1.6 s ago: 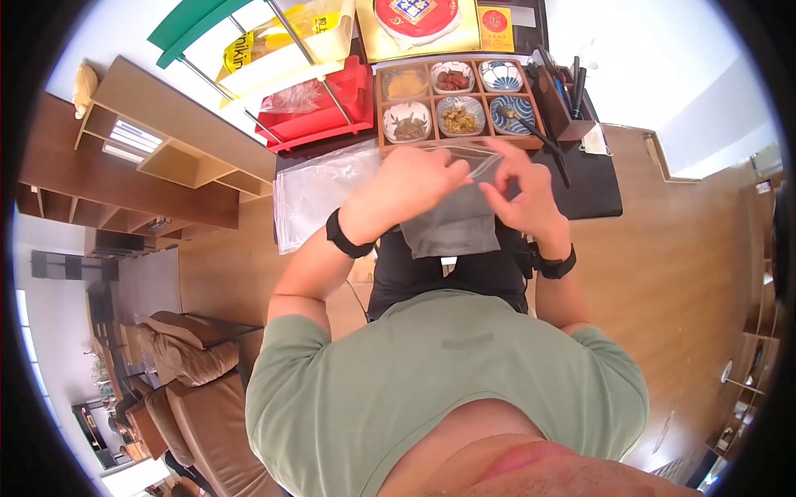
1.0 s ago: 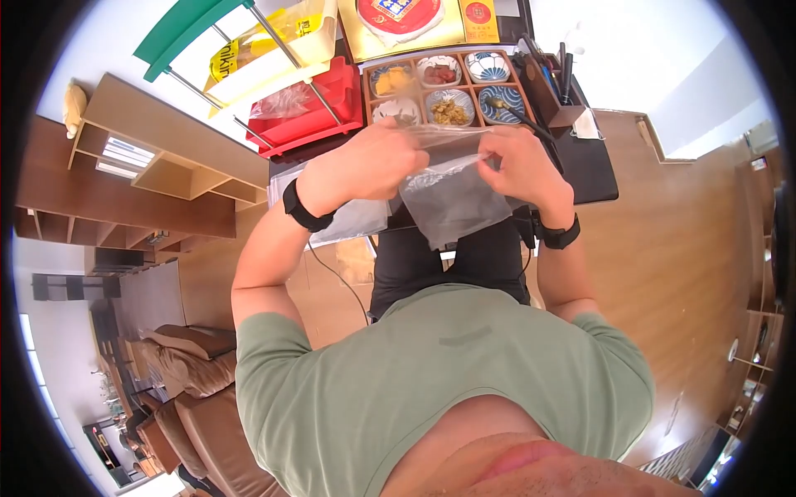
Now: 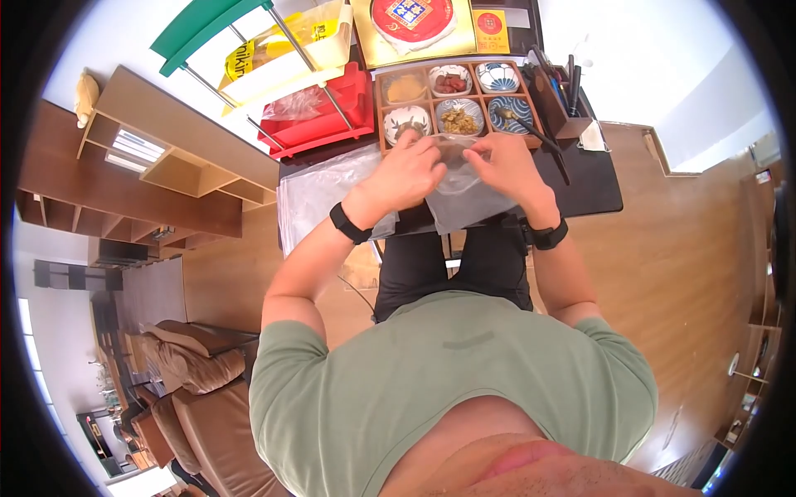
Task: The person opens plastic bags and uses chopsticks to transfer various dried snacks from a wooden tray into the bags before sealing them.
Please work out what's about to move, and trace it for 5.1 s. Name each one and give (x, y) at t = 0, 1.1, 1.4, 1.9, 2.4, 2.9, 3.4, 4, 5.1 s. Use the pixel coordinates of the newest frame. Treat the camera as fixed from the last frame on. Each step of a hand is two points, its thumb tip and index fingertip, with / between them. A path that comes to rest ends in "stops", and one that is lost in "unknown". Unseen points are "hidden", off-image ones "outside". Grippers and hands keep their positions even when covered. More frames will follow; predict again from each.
clear plastic zip bag: (463, 189) (447, 180) (451, 178) (441, 178) (447, 180) (448, 178) (453, 176) (448, 170) (441, 171)
dark wooden tongs: (549, 145) (549, 145) (549, 145) (549, 145) (549, 145) (549, 145) (555, 147) (544, 125) (469, 84)
left hand: (431, 178)/(430, 173) (416, 176)/(418, 153) (412, 181)/(414, 161) (405, 137)/(407, 145) (417, 140)/(411, 157) (412, 131)/(401, 146) (422, 132)/(407, 143) (418, 122)/(406, 135) (408, 130)/(401, 142)
right hand: (471, 156)/(476, 153) (470, 165)/(466, 130) (470, 164)/(467, 128) (460, 161)/(466, 136) (466, 159)/(475, 148) (571, 165)/(581, 164) (575, 177)/(579, 180) (570, 132)/(574, 129) (478, 79)/(481, 76)

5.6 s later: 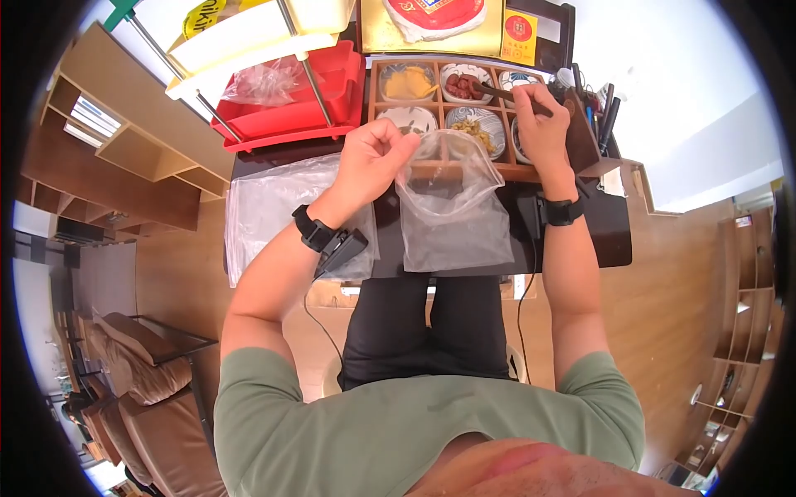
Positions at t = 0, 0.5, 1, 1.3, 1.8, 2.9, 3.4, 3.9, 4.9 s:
dark wooden tongs: (507, 96) (511, 120) (514, 101) (505, 94) (493, 95) (494, 97) (513, 85) (485, 154) (490, 98)
dried red date: (468, 84) (446, 132) (425, 204) stops
dried red date: hidden hidden hidden hidden hidden (474, 87) (477, 70) (428, 198) (428, 198)
right hand: (515, 92)/(515, 94) (549, 100)/(534, 109) (537, 101)/(528, 99) (510, 93)/(514, 90) (485, 90)/(494, 92) (490, 94)/(496, 91) (523, 84)/(520, 87) (510, 142)/(501, 143) (483, 95)/(486, 89)

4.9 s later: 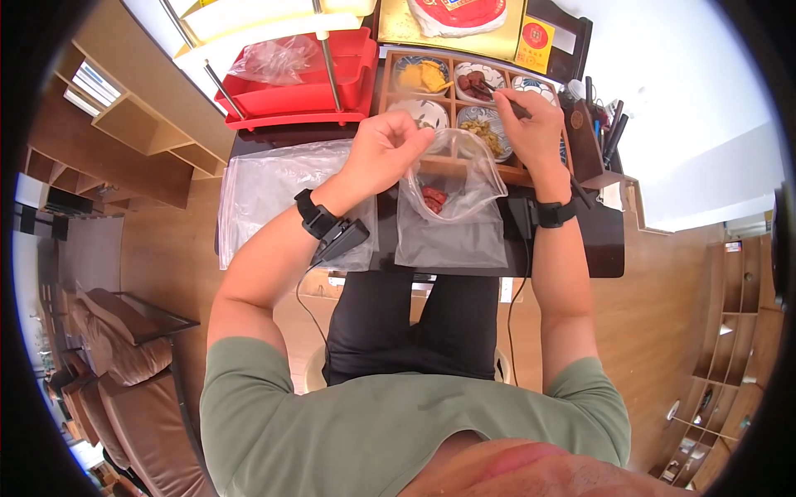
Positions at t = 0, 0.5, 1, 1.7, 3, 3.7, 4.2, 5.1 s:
dark wooden tongs: (507, 101) (514, 91) (515, 94) (511, 92) (513, 84) (500, 84) (488, 64) (528, 66)
dried red date: hidden hidden hidden hidden hidden hidden (478, 84) (484, 65)
right hand: (500, 97)/(503, 91) (518, 92)/(520, 89) (518, 78)/(526, 83) (514, 77)/(519, 85) (522, 81)/(522, 78) (491, 83)/(490, 77) (478, 60)/(488, 58) (523, 60)/(516, 55)

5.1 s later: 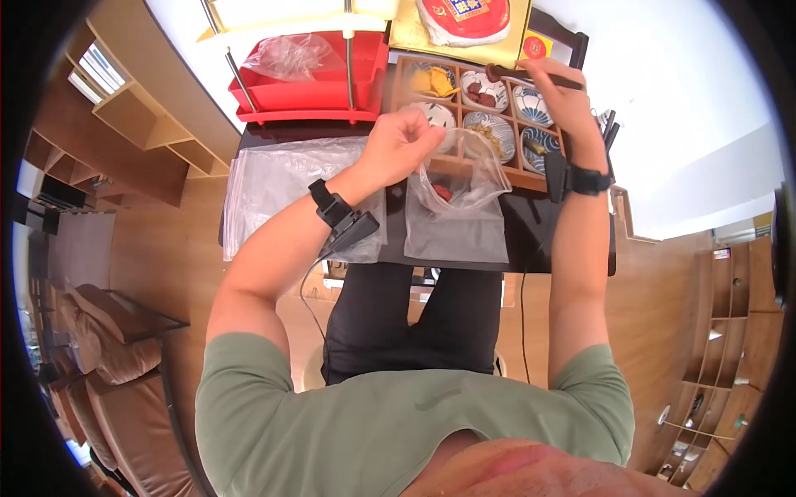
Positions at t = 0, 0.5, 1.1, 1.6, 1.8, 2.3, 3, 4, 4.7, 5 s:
dark wooden tongs: (532, 76) (511, 159) (508, 68) (503, 70) (504, 72) (494, 77) (520, 101) (493, 139) (514, 124) (536, 68)
dried red date: (494, 73) (455, 199) hidden hidden hidden hidden hidden hidden hidden hidden
dried red date: hidden hidden hidden hidden hidden (477, 94) (475, 132) (457, 175) (464, 189) (464, 189)
right hand: (528, 70)/(522, 65) (512, 156)/(503, 154) (498, 55)/(509, 68) (491, 53)/(510, 76) (493, 54)/(511, 79) (484, 65)/(494, 79) (513, 90)/(508, 98) (485, 153)/(476, 150) (509, 136)/(501, 136) (526, 65)/(525, 62)

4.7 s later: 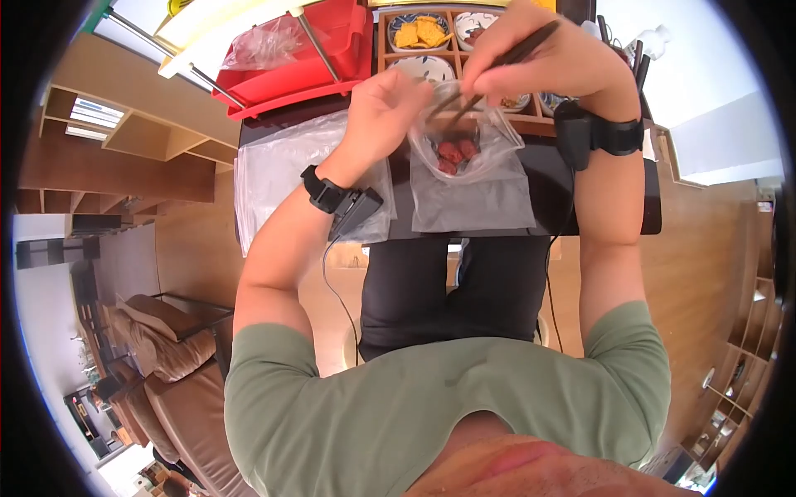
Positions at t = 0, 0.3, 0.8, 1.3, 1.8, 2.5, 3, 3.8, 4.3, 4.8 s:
dark wooden tongs: (498, 66) outside (511, 8) (509, 11) (512, 13) outside (500, 64) (508, 13) (499, 16) (493, 19)
dried red date: hidden hidden hidden hidden (493, 41) (497, 17) (458, 139) hidden hidden hidden
right hand: (493, 82)/(485, 84) outside (495, 1)/(510, 9) (491, 1)/(517, 22) outside/(516, 21) outside (479, 67)/(480, 74) (505, 6)/(519, 13) (495, 17)/(496, 16) (484, 21)/(487, 20)

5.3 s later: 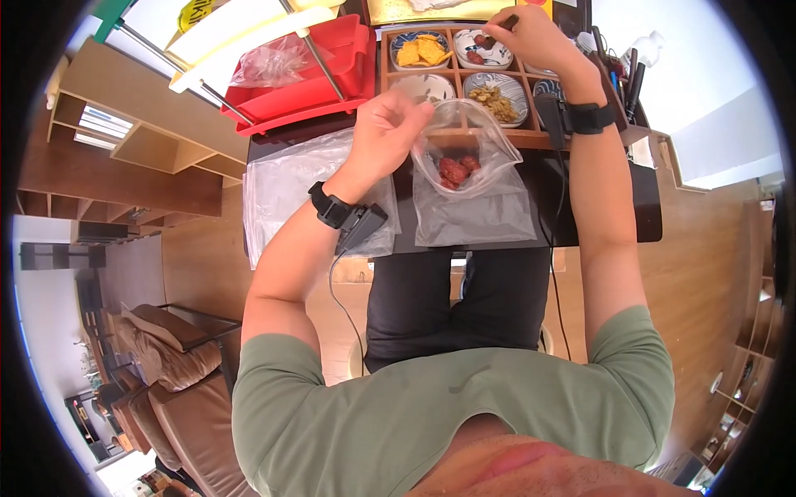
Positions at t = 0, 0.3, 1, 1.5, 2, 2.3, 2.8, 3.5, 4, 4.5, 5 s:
clear plastic zip bag: (470, 176) (467, 176) (469, 177) (469, 176) (473, 174) (471, 173) (462, 168) stops
dark wooden tongs: (500, 30) (523, 27) (484, 25) (493, 33) (502, 25) (569, 32) (516, 117) (499, 112) (510, 95) (518, 3) (515, 4)
dried red date: (484, 41) (464, 37) (435, 157) hidden hidden hidden hidden hidden hidden hidden hidden
dried red date: (475, 57) (475, 57) (475, 57) (475, 57) (481, 36) (473, 40) (450, 132) hidden hidden hidden hidden
right hand: (493, 29)/(500, 34) (525, 16)/(519, 17) (497, 4)/(510, 16) (477, 30)/(491, 27) (485, 24)/(491, 27) (542, 26)/(545, 24) (499, 137)/(486, 121) (477, 129)/(468, 109) (491, 121)/(480, 96) outside (496, 1)/outside

